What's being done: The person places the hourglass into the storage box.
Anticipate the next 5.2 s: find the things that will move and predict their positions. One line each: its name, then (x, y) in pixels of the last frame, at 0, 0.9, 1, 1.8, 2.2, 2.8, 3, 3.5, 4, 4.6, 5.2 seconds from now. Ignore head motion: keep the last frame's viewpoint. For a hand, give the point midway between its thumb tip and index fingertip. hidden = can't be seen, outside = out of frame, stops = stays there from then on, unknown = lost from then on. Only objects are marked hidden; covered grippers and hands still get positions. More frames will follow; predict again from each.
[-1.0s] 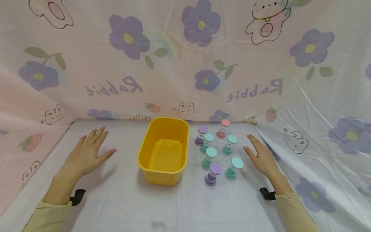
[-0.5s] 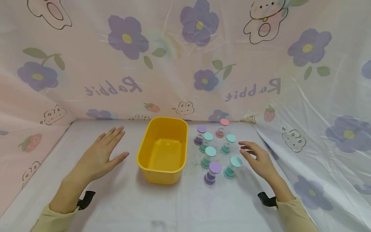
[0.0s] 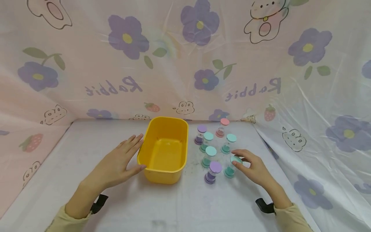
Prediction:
teal hourglass: (232, 167) (233, 167) (233, 167) (231, 147) (222, 134) (196, 123) (184, 124) (169, 129) (162, 134) (161, 138) (161, 138)
right hand: (235, 159) (234, 163) (234, 162) (234, 143) (225, 129) (196, 118) (184, 119) (165, 125) (159, 131) (157, 134) (157, 134)

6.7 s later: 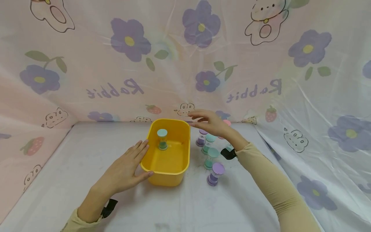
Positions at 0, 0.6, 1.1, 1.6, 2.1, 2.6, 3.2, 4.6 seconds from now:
teal hourglass: (230, 144) (230, 144) (230, 144) (230, 145) (230, 145) (230, 144) (230, 138) (207, 123)
right hand: (192, 121) (225, 119) (235, 130) (234, 138) (235, 139) (234, 138) (235, 131) (211, 116)

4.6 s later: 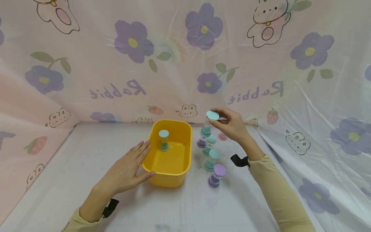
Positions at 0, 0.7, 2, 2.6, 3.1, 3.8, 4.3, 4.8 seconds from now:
teal hourglass: (209, 124) (186, 128) (166, 146) (162, 149) stops
right hand: (213, 117) (186, 123) (164, 142) (161, 145) (160, 146) (159, 145) (166, 138) (189, 134)

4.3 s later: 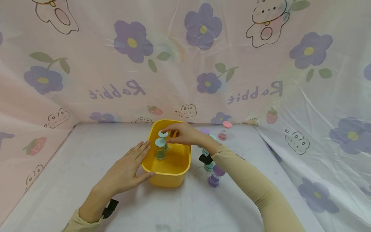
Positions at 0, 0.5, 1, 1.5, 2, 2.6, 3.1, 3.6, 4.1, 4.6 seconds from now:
purple hourglass: (216, 176) (216, 176) (216, 176) (216, 176) (217, 176) (215, 174) (213, 162) (206, 149) (188, 145) (170, 151)
right hand: (165, 138) (189, 134) (214, 145) (220, 165) (218, 171) (217, 170) (215, 157) (208, 142) (189, 139) (169, 146)

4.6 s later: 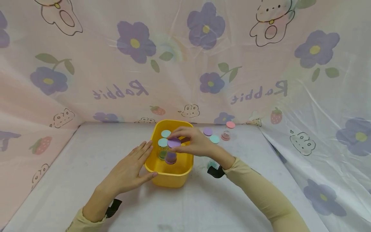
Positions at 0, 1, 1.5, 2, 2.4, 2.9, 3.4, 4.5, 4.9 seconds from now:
purple hourglass: (172, 151) (162, 159) stops
right hand: (171, 146) (159, 155) (159, 156) (159, 154) (170, 143) (199, 141) (216, 149) (217, 156) (217, 153)

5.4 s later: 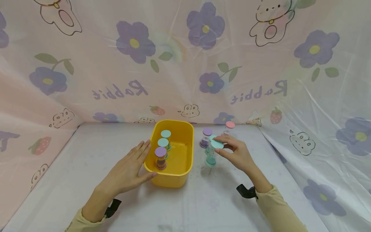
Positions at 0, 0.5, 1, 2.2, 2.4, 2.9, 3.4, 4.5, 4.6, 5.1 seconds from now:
teal hourglass: (214, 153) (208, 146) (191, 144) (164, 162) (162, 164) (159, 167) stops
right hand: (217, 146) (211, 138) (194, 136) (162, 159) (160, 162) (158, 166) (158, 167) (166, 154) (169, 149) (191, 135)

